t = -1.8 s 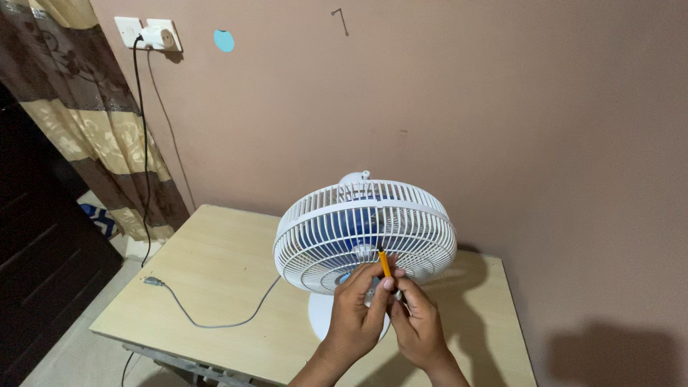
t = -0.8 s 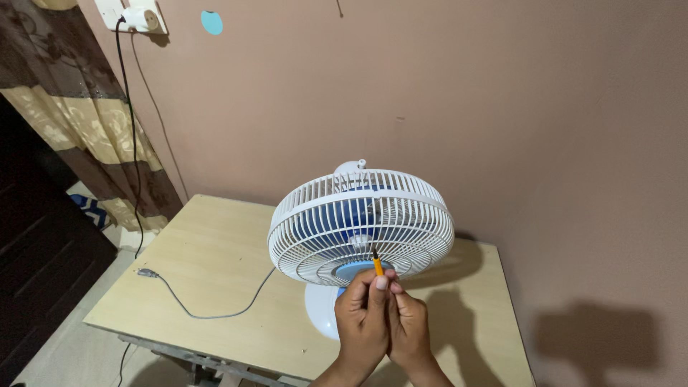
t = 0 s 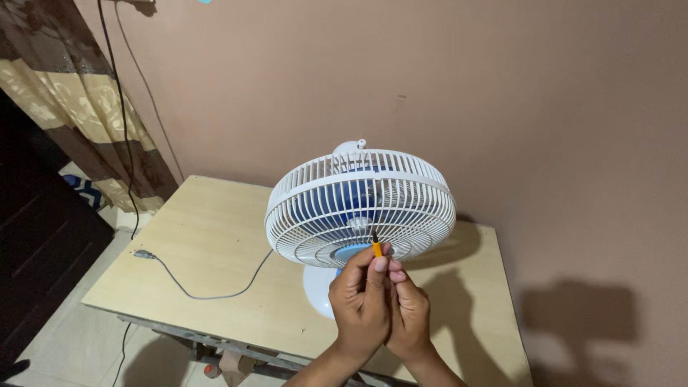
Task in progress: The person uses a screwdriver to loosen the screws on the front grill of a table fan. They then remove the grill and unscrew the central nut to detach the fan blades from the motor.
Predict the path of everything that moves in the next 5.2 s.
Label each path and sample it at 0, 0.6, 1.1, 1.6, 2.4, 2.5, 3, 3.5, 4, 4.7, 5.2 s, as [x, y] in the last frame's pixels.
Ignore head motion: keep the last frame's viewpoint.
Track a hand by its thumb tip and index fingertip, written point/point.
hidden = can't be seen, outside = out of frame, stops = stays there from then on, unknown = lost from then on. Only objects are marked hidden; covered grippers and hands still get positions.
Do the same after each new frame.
orange screwdriver shaft: [377, 250] [371, 246] [373, 254] [362, 240] [355, 260] [357, 253] [366, 263] [385, 279] [377, 297] [358, 250] [363, 257]
orange and white screwdriver handle: hidden hidden hidden hidden [400, 311] [404, 305] [435, 290] [437, 282] [430, 301] [393, 306] [382, 301]
left hand: [380, 263]/[386, 251] [376, 259]/[379, 257] [382, 262]/[380, 266] [366, 247]/[381, 249] [336, 233]/[347, 206] [347, 235]/[360, 201] [360, 255]/[366, 244] [371, 288]/[379, 277] [363, 297]/[370, 293] [338, 227]/[349, 217] [348, 230]/[363, 225]
right hand: [389, 283]/[381, 262] [386, 285]/[377, 269] [382, 275]/[380, 261] [383, 279]/[363, 274] [411, 280]/[389, 276] [437, 292]/[407, 267] [446, 263]/[429, 245] [439, 273]/[422, 250] [421, 309]/[402, 287] [388, 297]/[381, 273] [379, 301]/[376, 280]

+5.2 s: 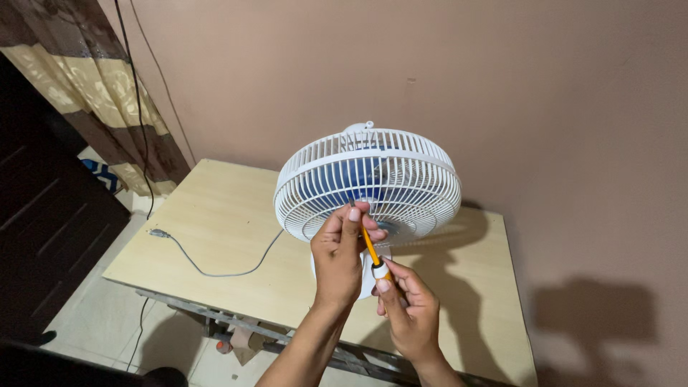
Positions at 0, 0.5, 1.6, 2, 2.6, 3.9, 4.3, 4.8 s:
white table fan with blue blades: [367, 195] [367, 195] [366, 187] [364, 181] stops
orange screwdriver shaft: [368, 240] [380, 219] [419, 176] [410, 155] [404, 143] [403, 114] [399, 111] [401, 104]
orange and white screwdriver handle: [386, 284] [407, 280] [464, 236] [458, 213] [449, 193] [455, 150] [439, 154] [455, 108]
left hand: [353, 211]/[368, 208] [377, 218]/[363, 186] [387, 185]/[352, 121] [386, 172]/[351, 109] [385, 168]/[350, 105] [382, 157]/[333, 90] [393, 158]/[355, 104] [393, 156]/[356, 112]
right hand: [383, 284]/[381, 263] [395, 290]/[407, 261] [455, 233]/[464, 217] [450, 210]/[455, 194] [438, 204]/[443, 171] [443, 147]/[466, 139] [427, 150]/[448, 145] [443, 102]/[468, 99]

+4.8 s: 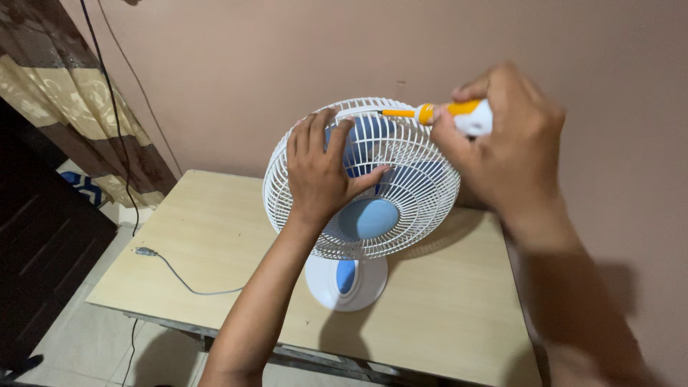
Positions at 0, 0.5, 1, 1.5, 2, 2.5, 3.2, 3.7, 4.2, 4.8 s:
orange screwdriver shaft: [397, 113] [410, 94] [405, 130] [398, 143] [390, 125] [394, 118] [396, 150] [386, 149] [385, 126] [390, 114]
orange and white screwdriver handle: [455, 115] [483, 44] [477, 156] [440, 197] [447, 124] [446, 59] [447, 201] [422, 205] [438, 120] [448, 59]
left hand: [388, 166]/[347, 121] [387, 171]/[349, 122] [386, 174]/[348, 129] [375, 155]/[352, 136] [366, 165]/[347, 137] [367, 173]/[357, 127] [370, 174]/[355, 127] [368, 173]/[348, 138] [364, 174]/[347, 146] [373, 175]/[362, 130]
right hand: [441, 110]/[469, 106] [479, 33]/[495, 29] [465, 149]/[493, 147] [422, 195]/[447, 193] [433, 117]/[459, 116] [439, 55]/[458, 32] [427, 196]/[453, 196] [405, 204]/[424, 209] [424, 111]/[449, 109] [436, 58]/[457, 38]

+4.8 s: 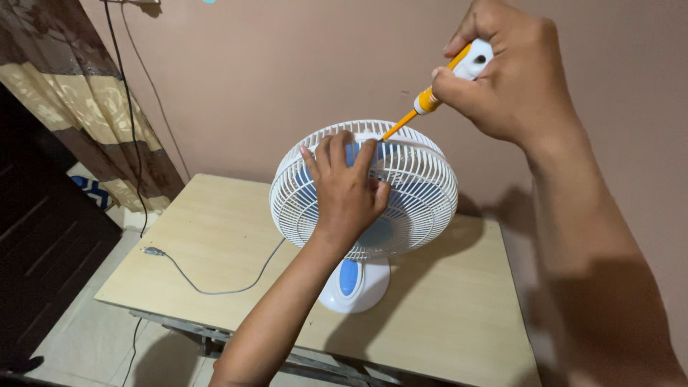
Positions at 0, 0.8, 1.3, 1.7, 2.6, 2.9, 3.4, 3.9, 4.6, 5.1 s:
orange screwdriver shaft: [399, 126] [394, 167] [393, 167] [386, 152] [395, 136] [413, 132] [466, 219] [454, 208] [477, 172] [459, 191]
orange and white screwdriver handle: [453, 76] [445, 214] [431, 219] [435, 189] [461, 91] [508, 141] [506, 287] [478, 274] [555, 187] [485, 251]
left hand: [381, 183]/[372, 141] [382, 187]/[372, 146] [383, 188]/[374, 149] [371, 182]/[369, 162] [376, 167]/[371, 172] stops
right hand: [442, 75]/[461, 58] [429, 213]/[458, 219] [418, 225]/[431, 226] [426, 183]/[445, 186] [450, 88]/[468, 74] [505, 147]/[528, 144] [503, 284]/[526, 293] [468, 271]/[494, 285] [549, 172]/[570, 181] [477, 242]/[505, 249]

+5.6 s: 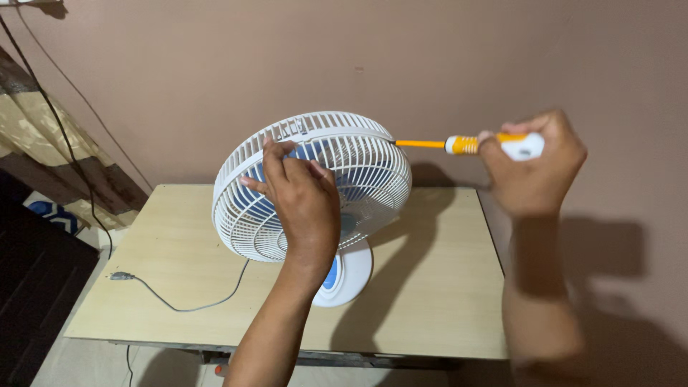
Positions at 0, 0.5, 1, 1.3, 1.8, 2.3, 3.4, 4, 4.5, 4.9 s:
white table fan with blue blades: [313, 193] [319, 190] [314, 191] [307, 196] [286, 197] [281, 196] [285, 195] stops
orange screwdriver shaft: [418, 144] [435, 144] [432, 172] [374, 176] [194, 218] [200, 210] hidden [217, 144] [242, 77] [393, 92]
orange and white screwdriver handle: [493, 145] [515, 115] [515, 188] [472, 213] [240, 265] [232, 259] hidden [197, 64] [305, 41] [443, 132]
left hand: [312, 165]/[310, 170] [316, 169]/[312, 171] [316, 172]/[310, 171] [315, 172]/[308, 172] [309, 165]/[303, 165] [308, 162]/[301, 161] [311, 168]/[302, 160] [315, 177]/[306, 171] stops
right hand: [486, 136]/[510, 139] [508, 100]/[528, 98] [524, 180]/[536, 177] [466, 210]/[497, 210] [248, 292]/[227, 276] [244, 289]/[218, 270] [117, 203]/[118, 207] [185, 64]/[192, 49] [292, 15]/[309, 10] [472, 123]/[458, 125]

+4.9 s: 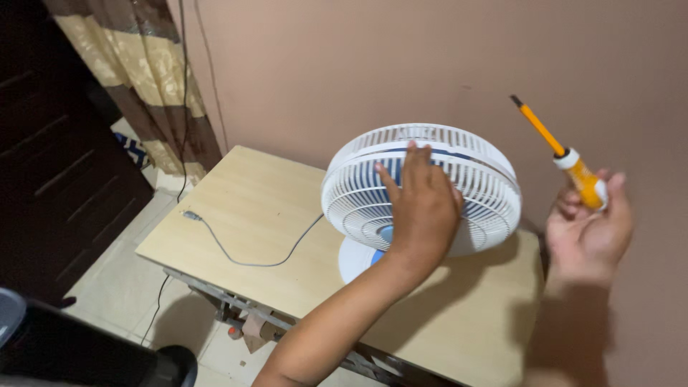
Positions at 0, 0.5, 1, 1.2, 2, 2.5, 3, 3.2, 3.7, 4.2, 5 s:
white table fan with blue blades: [419, 198] [448, 199] [461, 196] [464, 201] [446, 195] [446, 198] [454, 200] [461, 200] [465, 201] [472, 204] [476, 208]
orange screwdriver shaft: [539, 126] [541, 219] [533, 246] [519, 258] [494, 271] [498, 264] [503, 263] [508, 261] [516, 249] [519, 257] [550, 219]
orange and white screwdriver handle: [583, 178] [521, 273] [524, 302] [518, 314] [507, 329] [505, 323] [511, 322] [513, 319] [534, 306] [565, 302] [542, 277]
left hand: [451, 184]/[438, 174] [452, 185]/[444, 182] [441, 169]/[434, 172] [443, 163]/[433, 169] [421, 128]/[412, 134] [419, 129]/[414, 138] [432, 134]/[420, 141] [436, 137]/[427, 145] [440, 145]/[432, 150] [448, 145]/[439, 148] [455, 157]/[446, 155]
right hand: [624, 178]/[603, 176] [522, 282]/[527, 267] [525, 297]/[519, 280] [516, 308]/[510, 291] [506, 329]/[496, 302] [505, 322]/[495, 297] [510, 323]/[506, 296] [508, 320]/[507, 294] [533, 301]/[524, 272] [562, 302]/[540, 273] [525, 269]/[537, 243]

